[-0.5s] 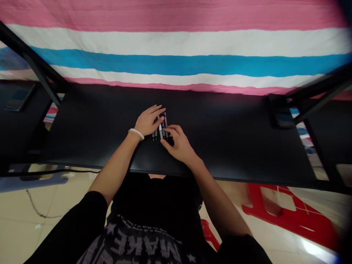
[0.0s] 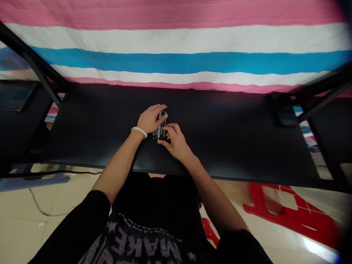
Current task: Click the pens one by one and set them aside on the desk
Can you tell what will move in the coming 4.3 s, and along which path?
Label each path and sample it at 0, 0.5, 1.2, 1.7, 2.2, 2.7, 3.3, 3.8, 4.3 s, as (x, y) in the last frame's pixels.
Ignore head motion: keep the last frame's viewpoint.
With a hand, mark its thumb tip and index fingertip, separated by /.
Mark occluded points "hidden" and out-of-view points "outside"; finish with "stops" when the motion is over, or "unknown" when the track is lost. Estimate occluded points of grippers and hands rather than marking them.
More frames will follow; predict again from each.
gray click pen: (166, 125) (166, 123) (166, 123) (173, 122) (171, 116) (152, 101) (156, 104) (154, 103) (152, 103)
gray click pen: (158, 129) (157, 128) (158, 126) (156, 122) stops
gray click pen: (155, 132) (154, 131) (155, 129) (153, 122) stops
left hand: (166, 115)/(167, 108) (167, 114)/(166, 107) (169, 113)/(166, 108) (156, 100)/(158, 101) (159, 100)/(157, 97) (146, 92)/(151, 92) (149, 95)/(151, 94) (149, 95)/(146, 93) (144, 93)/(141, 93)
right hand: (158, 141)/(160, 130) (159, 136)/(159, 127) (157, 139)/(161, 128) (172, 132)/(169, 128) (177, 125)/(176, 126) (162, 112)/(161, 108) (163, 112)/(162, 109) (164, 112)/(163, 108) (167, 111)/(168, 111)

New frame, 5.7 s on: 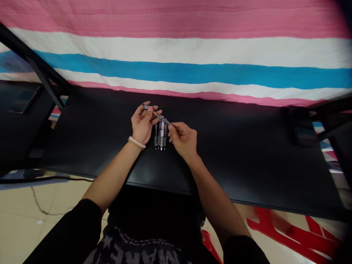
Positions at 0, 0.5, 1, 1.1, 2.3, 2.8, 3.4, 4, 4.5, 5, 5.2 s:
gray click pen: (158, 116) (159, 118) (128, 118) (128, 118) (134, 115) stops
gray click pen: (165, 136) (165, 136) (165, 136) (165, 136) (177, 125) (179, 125) (179, 124) (173, 119) (163, 121) (162, 119) (160, 117)
left hand: (153, 106)/(150, 103) (156, 106)/(154, 103) (113, 98)/(122, 101) (115, 98)/(124, 101) unknown
right hand: (169, 124)/(168, 128) (169, 123)/(166, 136) (172, 122)/(171, 129) (168, 127)/(170, 129) (175, 134)/(173, 134) (175, 134)/(173, 134) (174, 134)/(172, 133) (171, 130)/(170, 128) (163, 135)/(163, 132) (166, 127)/(165, 129) (166, 127)/(167, 122)

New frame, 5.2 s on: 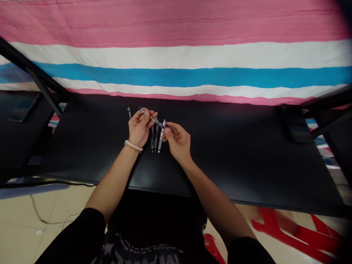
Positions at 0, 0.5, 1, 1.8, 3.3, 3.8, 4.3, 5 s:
gray click pen: (155, 120) (156, 121) (159, 122) (156, 121) (127, 121) (129, 118) stops
white click pen: (162, 136) (162, 136) (162, 136) (162, 136) (165, 139) (169, 133) (169, 127) (156, 127)
left hand: (151, 109)/(148, 111) (152, 111)/(149, 111) (151, 111)/(149, 112) (151, 111)/(148, 112) (124, 106)/(117, 105) (136, 117)/(127, 112) (136, 118)/(129, 113) (155, 115)/(155, 113)
right hand: (162, 130)/(162, 125) (164, 128)/(165, 126) (166, 130)/(165, 130) (165, 130)/(165, 128) (161, 141)/(162, 142) (167, 138)/(164, 137) (169, 132)/(167, 130) (158, 135)/(159, 131)

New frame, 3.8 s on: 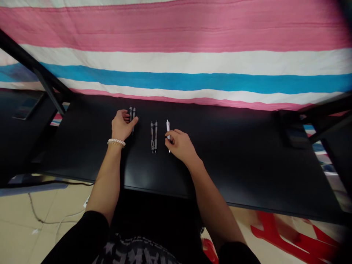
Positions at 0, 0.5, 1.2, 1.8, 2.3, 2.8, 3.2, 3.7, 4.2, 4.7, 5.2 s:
white click pen: (168, 135) (169, 128) (156, 128) (155, 124) (152, 122) (149, 121) (153, 122) (153, 122) (151, 124) (134, 125) (110, 120)
left hand: (137, 118)/(128, 113) (137, 119)/(130, 114) (155, 116)/(155, 115) (147, 112)/(147, 113) (146, 112)/(146, 112) (135, 108)/(136, 110) (148, 112)/(148, 114) (146, 111)/(146, 113) (146, 112)/(146, 113) (121, 105)/(132, 111) (88, 104)/(103, 107)
right hand: (166, 140)/(164, 138) (169, 133)/(167, 132) (158, 136)/(159, 132) (162, 133)/(162, 131) (164, 131)/(163, 129) (169, 130)/(166, 132) (165, 131)/(164, 133) (163, 133)/(162, 129) (163, 133)/(161, 134) (163, 132)/(161, 134) (159, 137)/(159, 135)

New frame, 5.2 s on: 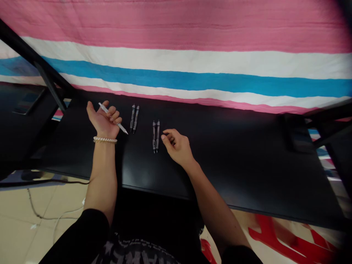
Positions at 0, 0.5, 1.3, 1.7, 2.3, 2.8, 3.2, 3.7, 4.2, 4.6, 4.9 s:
white click pen: (113, 118) (130, 115) stops
gray click pen: (158, 136) (159, 136) (168, 122) (162, 123) (160, 123) (160, 123) (155, 120) (161, 122) (160, 122) (158, 122) (150, 125)
left hand: (90, 100)/(105, 104) (118, 102)/(122, 104) (149, 114)/(151, 113) (157, 115)/(156, 114) (156, 114)/(154, 113) (157, 116)/(155, 114) (147, 109)/(145, 110) (157, 116)/(156, 114) (157, 115)/(155, 114) (156, 115)/(154, 114) (140, 105)/(146, 117)
right hand: (162, 137)/(161, 135) (161, 143)/(157, 142) (166, 135)/(164, 135) (163, 134)/(162, 132) (164, 133)/(164, 129) (165, 132)/(167, 129) (167, 132)/(167, 133) (166, 132)/(168, 128) (166, 133)/(166, 130) (167, 133)/(165, 132) (161, 137)/(161, 136)

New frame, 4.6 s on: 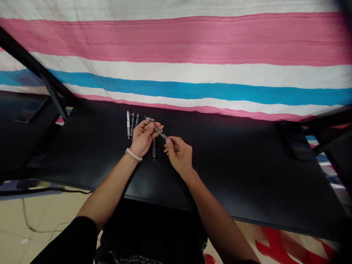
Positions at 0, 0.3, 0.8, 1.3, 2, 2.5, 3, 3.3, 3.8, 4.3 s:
gray click pen: (157, 130) (149, 133) (115, 130) (125, 127) stops
gray click pen: (154, 147) (154, 147) (154, 144) (160, 136) (155, 132) (154, 131) (155, 132) (151, 132) (154, 132) (154, 132)
left hand: (155, 123)/(154, 122) (139, 114)/(145, 125) (101, 109)/(106, 118) (121, 111)/(120, 114) (152, 120)/(149, 123) (154, 120)/(149, 124) (154, 121)/(150, 125) (147, 117)/(143, 122) (153, 120)/(149, 124) (152, 120)/(148, 123)
right hand: (166, 141)/(164, 139) (161, 145)/(160, 143) (152, 154)/(151, 147) (160, 146)/(159, 145) (158, 143)/(160, 139) (160, 142)/(161, 139) (162, 139)/(161, 138) (160, 142)/(163, 141) (159, 141)/(161, 137) (160, 141)/(160, 140)

